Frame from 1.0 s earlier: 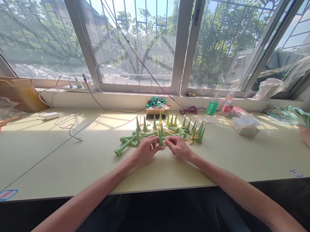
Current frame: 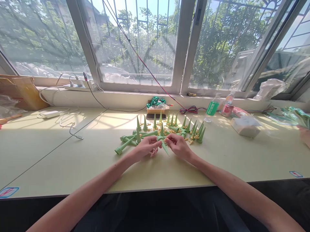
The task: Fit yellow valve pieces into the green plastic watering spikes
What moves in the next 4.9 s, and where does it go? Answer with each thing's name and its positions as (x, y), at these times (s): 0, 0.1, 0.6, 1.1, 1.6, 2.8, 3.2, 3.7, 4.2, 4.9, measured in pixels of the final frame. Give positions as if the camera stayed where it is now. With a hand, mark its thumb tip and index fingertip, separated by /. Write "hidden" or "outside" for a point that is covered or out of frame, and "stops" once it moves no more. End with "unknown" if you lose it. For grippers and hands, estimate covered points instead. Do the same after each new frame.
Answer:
left hand: (163, 141)/(160, 147) (163, 142)/(159, 146) (164, 144)/(162, 140) (164, 144)/(162, 140) (163, 143)/(162, 138) (161, 146)/(162, 141) (161, 147)/(162, 143) (160, 147)/(162, 143) (161, 146)/(160, 142) (163, 148)/(162, 145)
right hand: (166, 139)/(167, 144) (165, 139)/(167, 145) (165, 139)/(168, 146) (165, 138)/(169, 145) (164, 139)/(168, 145) (164, 148)/(162, 145) (165, 147)/(166, 152) (165, 147)/(165, 151) (165, 148)/(164, 146) (168, 137)/(169, 134)

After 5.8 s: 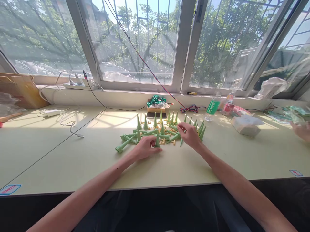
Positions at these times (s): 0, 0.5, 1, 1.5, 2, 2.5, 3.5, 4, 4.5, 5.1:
small yellow valve piece: hidden hidden hidden hidden hidden hidden hidden (172, 129) (171, 123) (164, 141)
left hand: (162, 149)/(154, 148) (161, 145)/(154, 147) (154, 133)/(155, 139) (155, 133)/(154, 138) (155, 133)/(154, 142) (156, 133)/(151, 145) (160, 138)/(154, 145) (161, 140)/(155, 146) (162, 143)/(154, 146) (161, 144)/(158, 146)
right hand: (178, 127)/(177, 129) (184, 127)/(182, 128) (173, 131)/(170, 131) (175, 128)/(169, 129) (174, 129)/(170, 129) (173, 130)/(170, 130) (175, 131)/(170, 131) (175, 132)/(172, 131) (173, 126)/(170, 126) (166, 141)/(164, 140)

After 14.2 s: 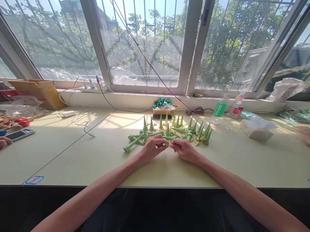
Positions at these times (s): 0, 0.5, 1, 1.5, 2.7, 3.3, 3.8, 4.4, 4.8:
green plastic watering spike: (164, 144) (164, 145) (164, 144) (164, 145) (164, 144) (165, 144) (159, 133) (136, 126) (139, 127)
small yellow valve piece: (169, 144) (169, 144) (169, 144) (169, 145) (169, 144) (169, 145) (162, 134) (139, 126) hidden
left hand: (168, 145)/(170, 146) (168, 146)/(170, 148) (169, 147)/(170, 148) (169, 146)/(170, 148) (167, 146)/(164, 151) (169, 147)/(166, 150) (164, 132)/(158, 137) (141, 124)/(136, 128) (143, 127)/(139, 129)

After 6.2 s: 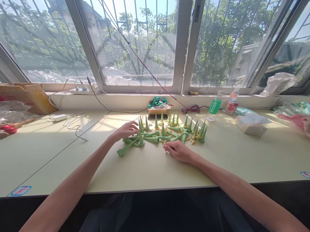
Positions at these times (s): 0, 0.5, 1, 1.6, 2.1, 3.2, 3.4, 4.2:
green plastic watering spike: (141, 139) (141, 139) (141, 139) (141, 139) (144, 140) (151, 128) stops
left hand: (141, 132)/(139, 127) (143, 132)/(142, 125) (150, 132)/(148, 128) (138, 136)/(138, 132) (146, 137)/(143, 139) (152, 127)/(153, 127) (152, 126)/(152, 127) (142, 127)/(140, 128)

